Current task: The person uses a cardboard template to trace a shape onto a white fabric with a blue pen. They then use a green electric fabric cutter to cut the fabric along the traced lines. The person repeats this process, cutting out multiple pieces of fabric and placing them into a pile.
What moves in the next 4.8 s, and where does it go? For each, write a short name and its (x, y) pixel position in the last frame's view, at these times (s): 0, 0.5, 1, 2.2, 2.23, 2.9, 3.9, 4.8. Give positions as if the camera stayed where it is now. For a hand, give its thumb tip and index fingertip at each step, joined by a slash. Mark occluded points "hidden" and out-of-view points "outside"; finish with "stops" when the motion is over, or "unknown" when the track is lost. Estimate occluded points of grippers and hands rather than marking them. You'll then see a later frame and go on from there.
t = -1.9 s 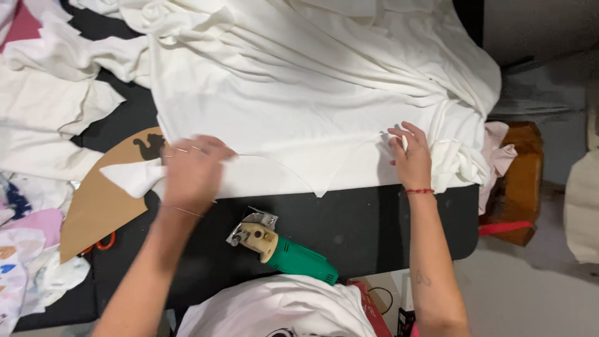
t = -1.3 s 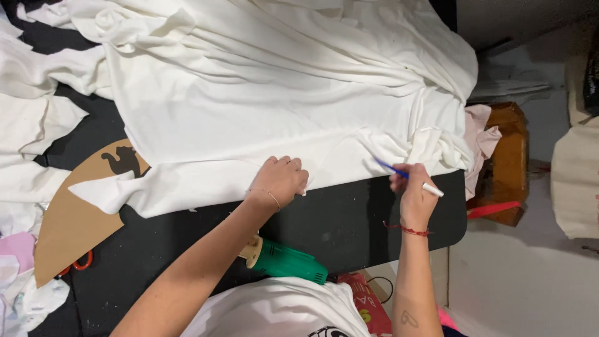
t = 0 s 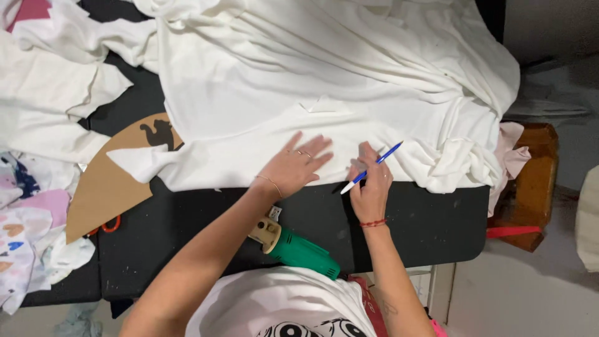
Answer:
blue pen: (372, 168) (351, 179) (332, 192) (352, 149) (352, 147) (350, 153) (354, 154) (339, 145)
curved cardboard template: (112, 178) (112, 178) (118, 182) (278, 151) (277, 152) (273, 155) (280, 156) (271, 157)
left hand: (319, 177)/(332, 152) (213, 184)/(215, 158) (91, 224)/(60, 225) (226, 177)/(218, 171) (227, 177)/(217, 170) (206, 188)/(199, 186) (241, 197)/(248, 188) (288, 215)/(272, 184)
right hand: (350, 167)/(356, 161) (337, 178)/(342, 160) (313, 191)/(321, 169) (328, 145)/(342, 134) (328, 144)/(342, 133) (330, 149)/(339, 142) (334, 148)/(345, 143) (348, 140)/(335, 129)

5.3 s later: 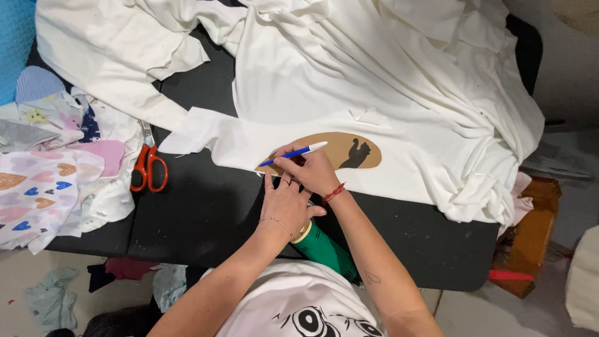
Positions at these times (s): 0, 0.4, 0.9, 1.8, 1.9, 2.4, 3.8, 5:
blue pen: (293, 154) (352, 139) (389, 151) (355, 190) (342, 193) (379, 218) (378, 223) (378, 223)
curved cardboard template: (328, 150) (313, 158) (308, 152) (306, 151) (302, 150) (325, 151) (191, 61) (191, 61)
green electric fabric cutter: (324, 248) (324, 248) (324, 248) (324, 248) (324, 248) (324, 248) (231, 223) (260, 164)
left hand: (328, 209)/(314, 183) (323, 203)/(315, 180) (338, 169)/(361, 162) (337, 164)/(369, 159) (335, 161)/(366, 157) (308, 187)/(337, 155) (221, 160)/(237, 154) (226, 147)/(233, 146)
right hand: (277, 161)/(277, 155) (336, 136)/(338, 134) (382, 144)/(382, 144) (358, 182)/(361, 180) (344, 186)/(347, 184) (374, 223)/(381, 236) (216, 214)/(239, 220) (258, 144)/(267, 156)

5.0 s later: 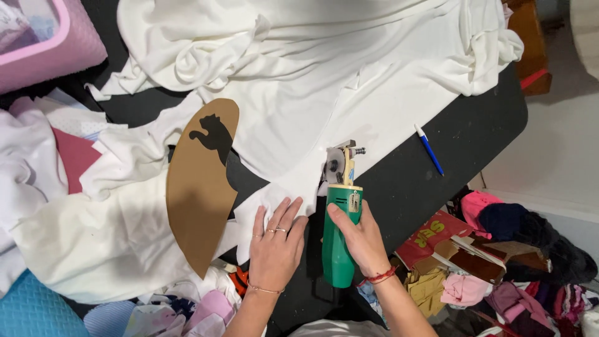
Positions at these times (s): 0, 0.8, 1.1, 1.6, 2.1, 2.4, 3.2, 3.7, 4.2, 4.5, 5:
green electric fabric cutter: (342, 215) (347, 231) (373, 260) (409, 231) (415, 205) (412, 202) (402, 210) (398, 195) (404, 173) (406, 163) (415, 149)
left hand: (301, 226)/(306, 220) (274, 199)/(283, 188) (295, 215)/(305, 210) (344, 225)/(347, 216) (368, 177)/(374, 167) (365, 178)/(371, 169) (362, 174)/(365, 174) (359, 173)/(364, 174) (361, 176)/(364, 170) stops
right hand: (331, 206)/(336, 201) (339, 248)/(342, 223) (365, 277)/(364, 246) (400, 237)/(408, 222) (401, 211)/(411, 202) (396, 206)/(406, 198) (392, 209)/(393, 197) (390, 186)/(390, 181) (383, 153)/(385, 172) (388, 141)/(389, 159) (401, 131)/(402, 147)

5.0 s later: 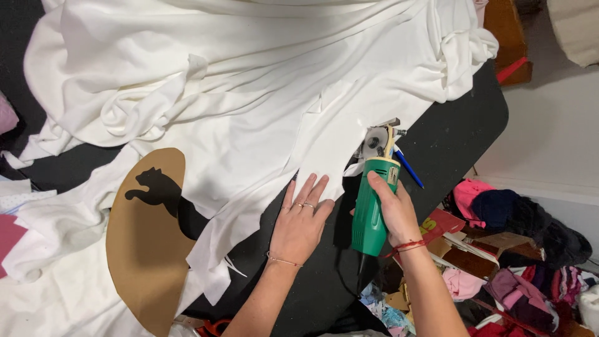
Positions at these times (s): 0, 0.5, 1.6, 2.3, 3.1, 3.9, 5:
green electric fabric cutter: (376, 187) (392, 174) (429, 134) (416, 97) (377, 92) (353, 111) (401, 161)
curved white fabric piece: (329, 150) (329, 150) (329, 150) (329, 150) (329, 150) (329, 150) (322, 220)
left hand: (327, 209)/(328, 202) (326, 211)/(330, 202) (333, 241)/(345, 228) (336, 238)/(339, 215) (335, 241)/(335, 218) (331, 243)/(330, 220) (342, 290)/(341, 280)
right hand: (358, 170)/(366, 180) (365, 166)/(374, 171) (420, 143)/(409, 118) (416, 122)/(401, 96) (394, 111)/(365, 85) (374, 125)/(335, 103) (409, 185)/(387, 145)

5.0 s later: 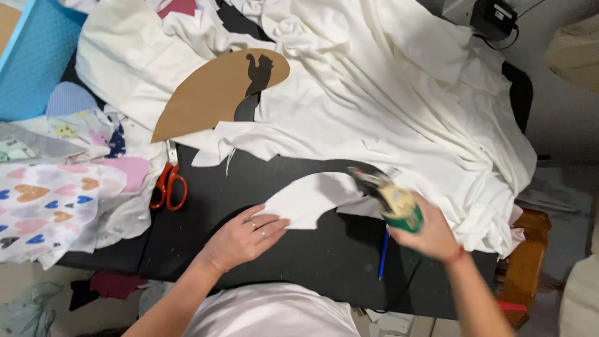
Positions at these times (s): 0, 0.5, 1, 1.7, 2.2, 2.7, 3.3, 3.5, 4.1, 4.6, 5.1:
green electric fabric cutter: (395, 204) hidden hidden (393, 292) stops
curved white fabric piece: (309, 198) (262, 223) (237, 221) (237, 221) (237, 221) (237, 221) (237, 221) (237, 221) (268, 195) (265, 197) outside
curved gray fabric piece: (28, 143) (28, 143) outside outside outside outside (264, 222) (271, 218) (265, 217) (265, 216) (183, 244)
mint cat-print fabric piece: (14, 150) (14, 150) (14, 150) outside hidden hidden outside stops
left hand: (281, 233)/(287, 228) (179, 251)/(191, 257) outside outside outside outside (226, 238)/(230, 217) (227, 230)/(233, 213) (213, 234)/(214, 217) (226, 237)/(235, 202) (212, 269)/(222, 268)

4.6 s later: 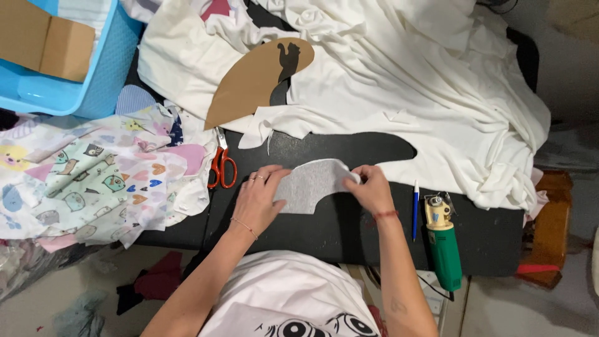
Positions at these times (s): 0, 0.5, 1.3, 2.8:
curved white fabric piece: (314, 163) (300, 269) outside hidden
curved gray fabric piece: (311, 184) (246, 208) outside outside
left hand: (280, 205)/(286, 171) (289, 213)/(300, 210) outside (18, 218)/(2, 216)
right hand: (343, 183)/(352, 181) (344, 295)/(326, 293) (90, 232)/(92, 236) (124, 212)/(130, 201)

